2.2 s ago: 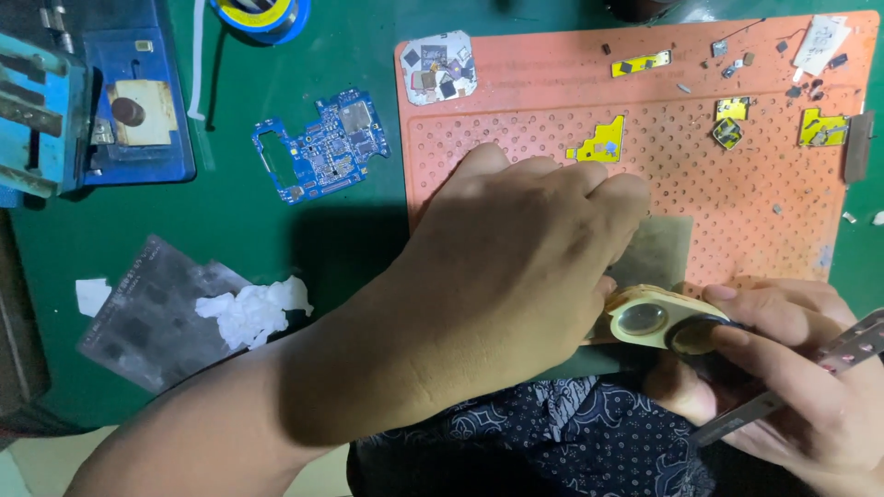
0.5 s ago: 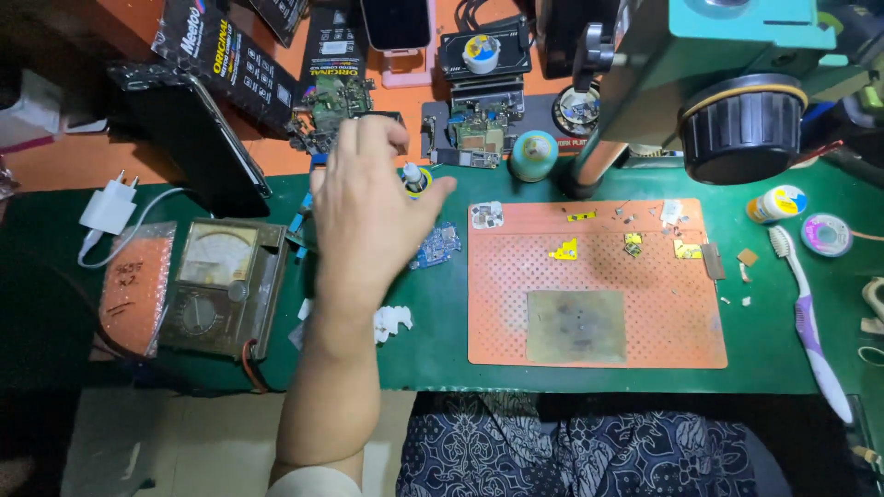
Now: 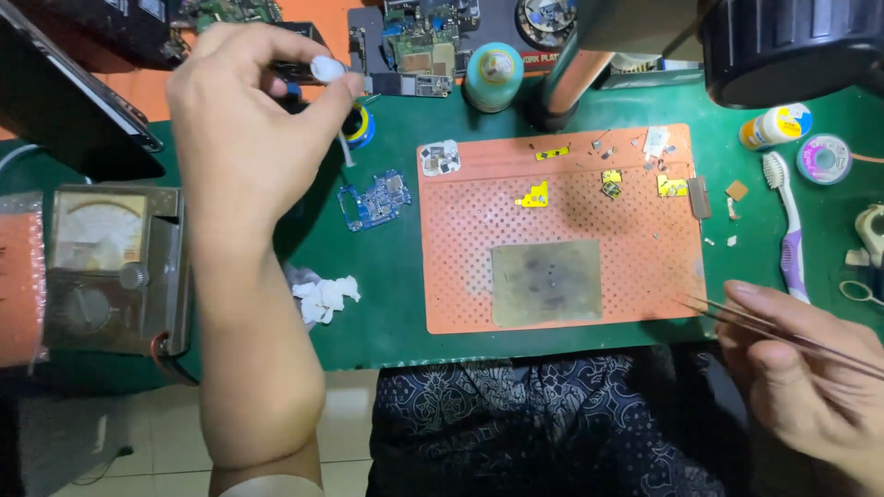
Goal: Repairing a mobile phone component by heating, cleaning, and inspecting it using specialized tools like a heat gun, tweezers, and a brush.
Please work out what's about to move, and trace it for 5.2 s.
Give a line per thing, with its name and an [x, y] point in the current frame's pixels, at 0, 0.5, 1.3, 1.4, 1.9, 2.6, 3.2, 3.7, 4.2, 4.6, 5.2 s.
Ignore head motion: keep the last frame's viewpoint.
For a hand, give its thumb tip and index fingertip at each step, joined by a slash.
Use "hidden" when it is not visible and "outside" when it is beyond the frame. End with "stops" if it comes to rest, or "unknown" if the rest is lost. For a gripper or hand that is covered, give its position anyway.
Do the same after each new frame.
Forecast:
metal tweezers: [794, 340] [684, 322] [675, 323] stops
white flux syringe with needle: [326, 72] [516, 230] [513, 264] [514, 270] [516, 274] [517, 272] [516, 272] [517, 271] [520, 270] [446, 243] [299, 73]
left hand: [346, 75]/[318, 59] [535, 262]/[538, 196] [524, 275]/[524, 256] [524, 279]/[525, 261] [534, 281]/[530, 267] [537, 279]/[529, 267] [535, 277]/[528, 267] [537, 277]/[530, 266] [541, 274]/[532, 267] [468, 261]/[495, 219] [329, 66]/[336, 27]
right hand: [763, 349]/[737, 288] [630, 322]/[625, 295] [619, 317]/[610, 298] [617, 318]/[611, 296] [617, 319]/[612, 295] [613, 319]/[612, 295] [614, 319]/[612, 295] [614, 320]/[612, 295] [615, 320]/[612, 295] stops

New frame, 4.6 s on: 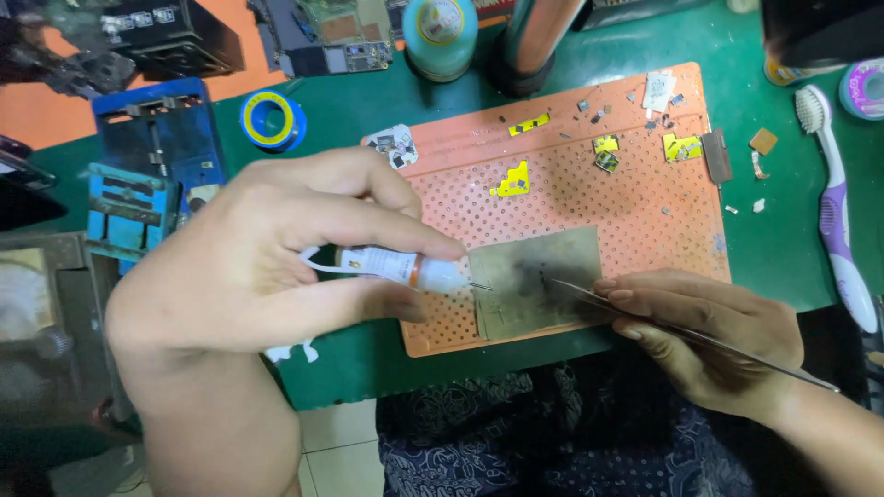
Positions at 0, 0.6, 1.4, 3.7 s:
white flux syringe with needle: [401, 268] [176, 71] [244, 106] hidden
left hand: [420, 305]/[448, 246] [182, 64]/[186, 3] [255, 118]/[207, 61] unknown

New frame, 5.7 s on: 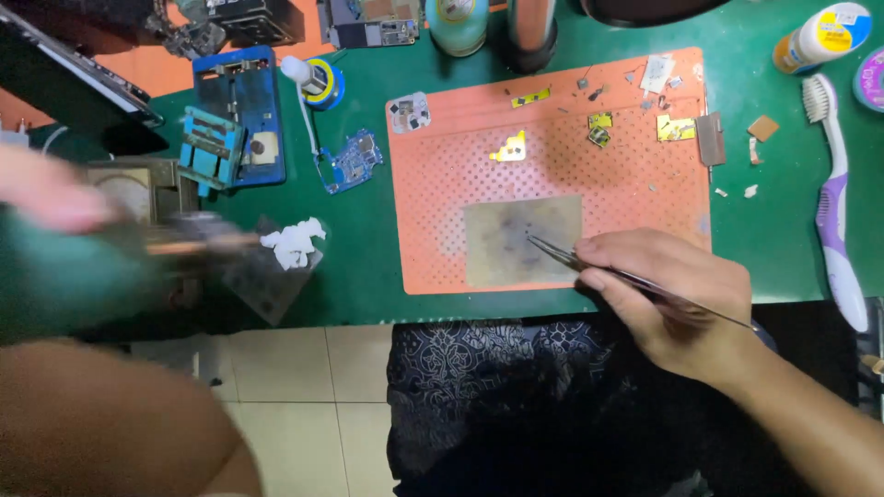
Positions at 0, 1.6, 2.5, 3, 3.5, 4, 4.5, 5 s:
teal heat gun with black hose: [76, 269] [369, 160] [380, 178] [372, 175] [370, 165] [373, 164] [376, 171] [380, 168]
right hand: [586, 278]/[583, 259] [571, 283]/[570, 256] stops

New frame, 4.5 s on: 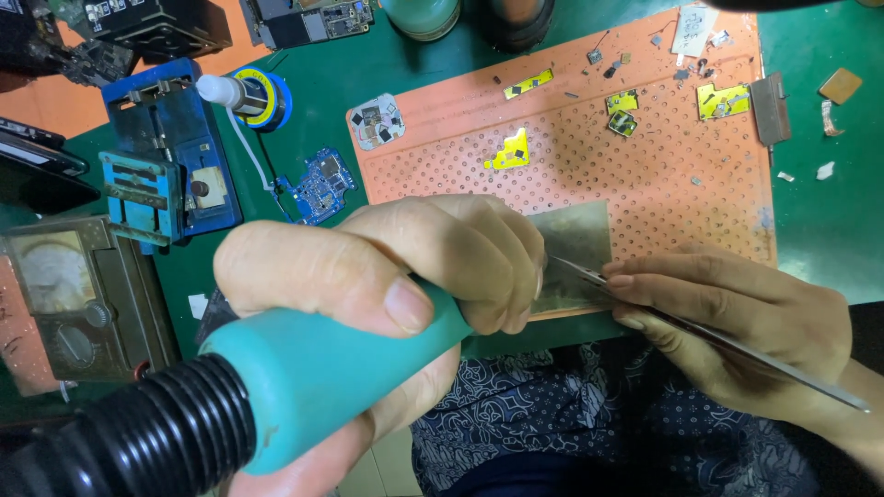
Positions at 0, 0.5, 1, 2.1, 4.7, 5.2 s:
metal tweezers: [711, 333] [712, 333] [714, 333] [715, 334] [749, 354] outside
right hand: [618, 325]/[613, 291] [619, 323]/[615, 289] [618, 322]/[613, 288] [620, 323]/[615, 290] [692, 374]/[656, 343] outside

